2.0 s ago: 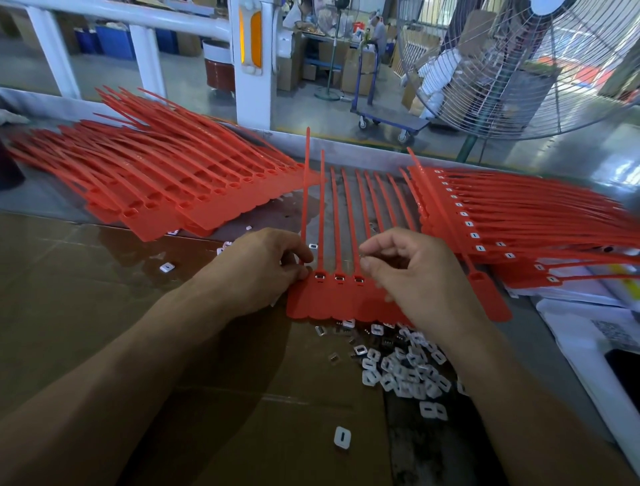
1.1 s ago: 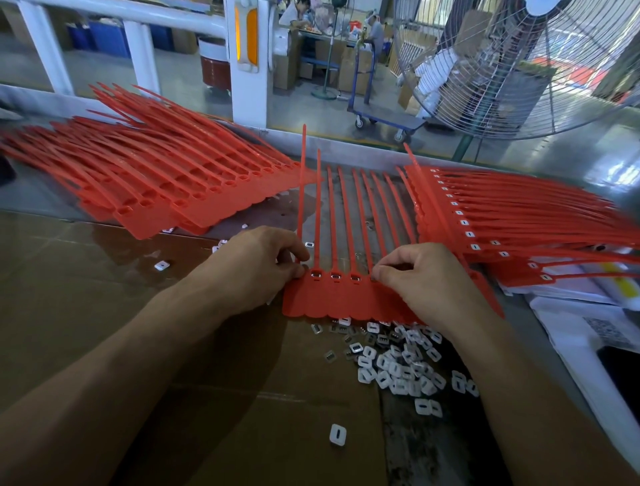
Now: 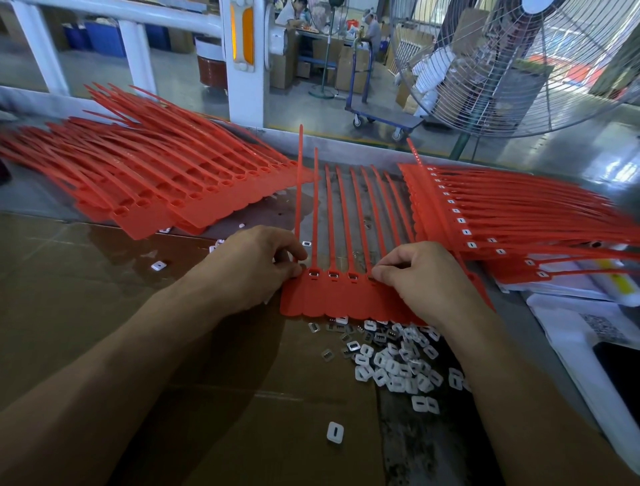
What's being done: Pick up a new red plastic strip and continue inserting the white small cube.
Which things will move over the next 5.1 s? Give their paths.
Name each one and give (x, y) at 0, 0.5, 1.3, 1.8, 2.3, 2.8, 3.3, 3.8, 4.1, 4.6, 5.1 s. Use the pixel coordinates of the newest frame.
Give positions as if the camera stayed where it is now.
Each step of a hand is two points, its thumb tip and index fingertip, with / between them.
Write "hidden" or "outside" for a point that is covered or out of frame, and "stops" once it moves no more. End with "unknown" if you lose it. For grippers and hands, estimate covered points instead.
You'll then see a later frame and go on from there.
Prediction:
red plastic strip of seal ties: (363, 278) (363, 278) (364, 278) (370, 262) (375, 268) (376, 274) (376, 268) (375, 271) (376, 274) (377, 277) (348, 282)
small metal locking insert: (313, 327) (313, 327) (313, 327) (313, 327) (312, 325) (311, 324) (311, 323) hidden hidden hidden (351, 272)
right hand: (370, 266)/(371, 271) (369, 267)/(373, 277) (377, 276)/(363, 277) (335, 324)/(331, 321) (307, 330)/(301, 322) (309, 332)/(310, 325) (320, 317)/(316, 315) (308, 326)/(304, 324) (307, 333)/(302, 325) (305, 338)/(306, 332) (355, 276)/(344, 266)

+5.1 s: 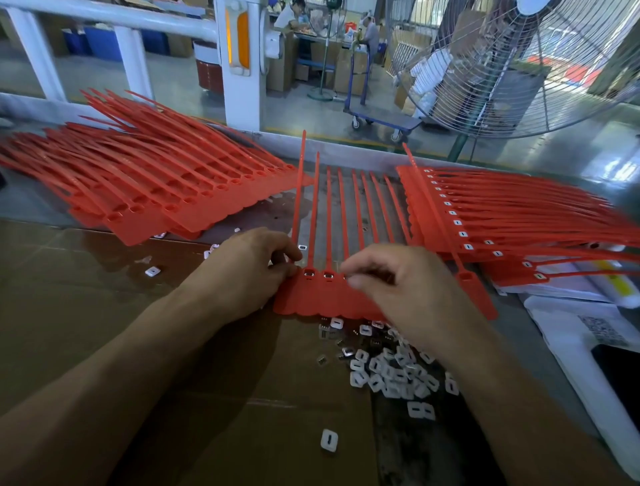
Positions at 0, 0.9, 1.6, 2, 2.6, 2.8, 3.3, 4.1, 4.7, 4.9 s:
red plastic strip of seal ties: (342, 286) (367, 284) (367, 285) (367, 285) (369, 282) (369, 283) (368, 282) (368, 282) (354, 281) (343, 281)
small metal locking insert: (345, 276) (385, 277) (384, 278) (385, 280) (387, 278) (387, 279) (386, 279) hidden hidden hidden
left hand: (292, 262)/(301, 255) (293, 264)/(301, 257) (313, 283)/(308, 263) (318, 328)/(314, 259) (324, 324)/(318, 257) (324, 325)/(316, 259) (325, 326)/(315, 262) (325, 325)/(314, 263) stops
right hand: (348, 280)/(337, 270) (387, 272)/(385, 274) (384, 273)/(380, 272) (385, 277)/(382, 275) (390, 278)/(379, 271) (390, 275)/(379, 269) (391, 273)/(378, 267) (399, 276)/(380, 276) (364, 281)/(355, 280) (350, 301)/(342, 298)

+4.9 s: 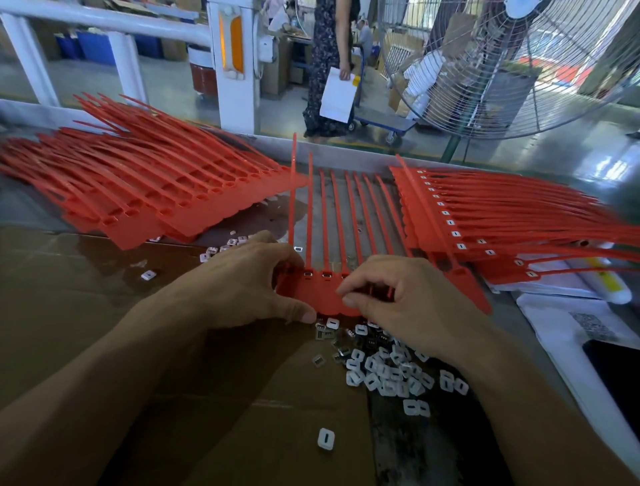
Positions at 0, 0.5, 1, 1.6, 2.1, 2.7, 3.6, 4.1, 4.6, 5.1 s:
red plastic strip of seal ties: (337, 281) (366, 269) (366, 273) (366, 274) (365, 277) (327, 287) (368, 288) stops
small metal locking insert: hidden hidden hidden hidden hidden (331, 281) (394, 281) (392, 279) (396, 284) (396, 283)
right hand: (345, 301)/(336, 297) (310, 336)/(311, 324) (311, 339)/(315, 326) (310, 337)/(315, 326) (314, 344)/(315, 334) (338, 290)/(326, 279) (395, 277)/(392, 276) (391, 275)/(390, 278) (404, 270)/(399, 272) (398, 275)/(396, 276)

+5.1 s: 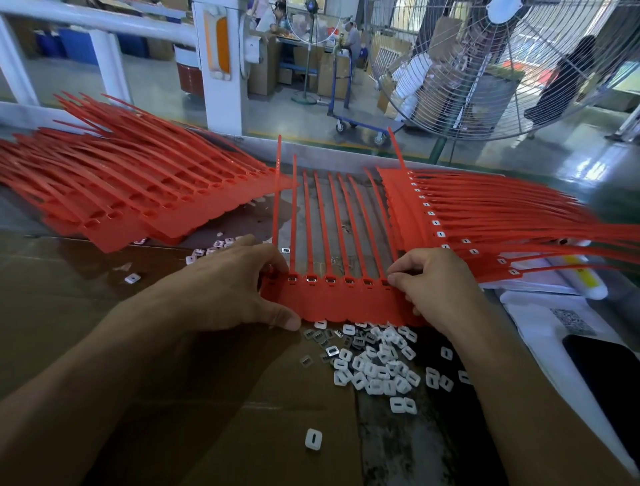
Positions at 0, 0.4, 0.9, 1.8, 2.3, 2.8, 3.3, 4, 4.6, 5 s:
red plastic strip of seal ties: (358, 285) (357, 285) (357, 272) (353, 273) (352, 274) (356, 276) (354, 277) (355, 283) stops
small metal locking insert: hidden hidden hidden hidden hidden hidden (305, 338) (400, 273) (396, 277) (398, 281)
right hand: (388, 273)/(386, 274) (371, 265)/(369, 268) (304, 332)/(302, 325) (305, 330)/(309, 332) (307, 344)/(322, 338) (308, 342)/(319, 338) (304, 343)/(307, 335) (404, 269)/(397, 273) (398, 273)/(392, 273) (400, 271)/(398, 270)

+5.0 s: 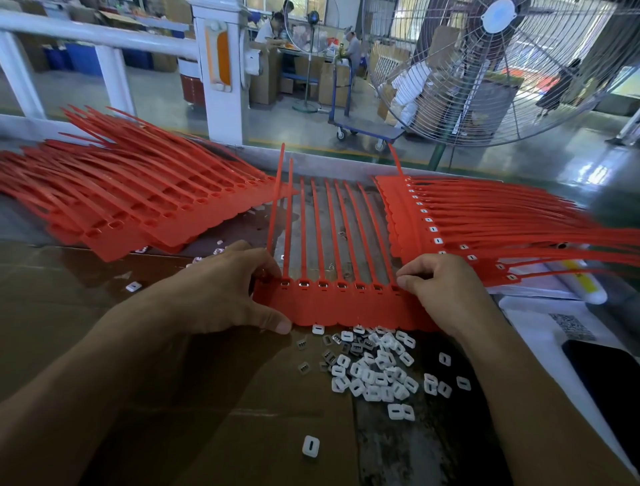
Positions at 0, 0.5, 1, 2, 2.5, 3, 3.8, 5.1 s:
small metal locking insert: hidden hidden hidden (421, 274) (413, 284) stops
right hand: (398, 275)/(395, 275) (331, 322)/(335, 322) (320, 338)/(323, 336) (426, 276)/(423, 278) (413, 278)/(412, 280) (412, 277)/(412, 279) (414, 275)/(415, 278) (293, 344)/(292, 333)

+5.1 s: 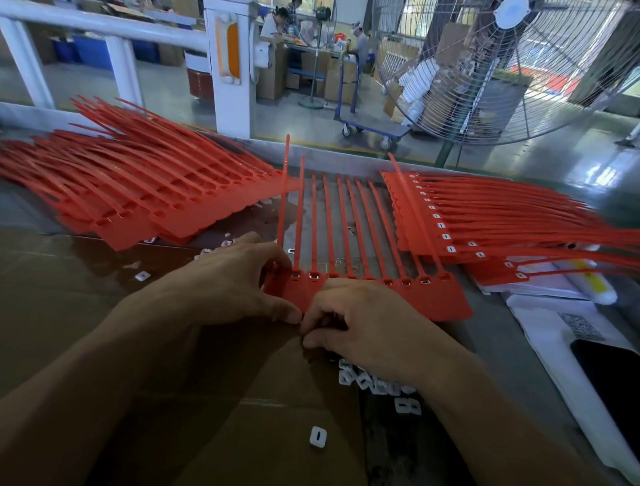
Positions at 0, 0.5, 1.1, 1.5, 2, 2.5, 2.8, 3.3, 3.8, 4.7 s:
small metal locking insert: hidden hidden (310, 310) (439, 264) (441, 281) (440, 278) (445, 278) hidden hidden hidden
right hand: (301, 339)/(300, 327) (302, 341)/(309, 334) (313, 313)/(305, 306) (446, 264)/(436, 266) (441, 273)/(424, 273) (442, 272)/(433, 265) (451, 254)/(443, 268) (438, 270)/(436, 280) (443, 256)/(435, 269) (448, 259)/(437, 279)

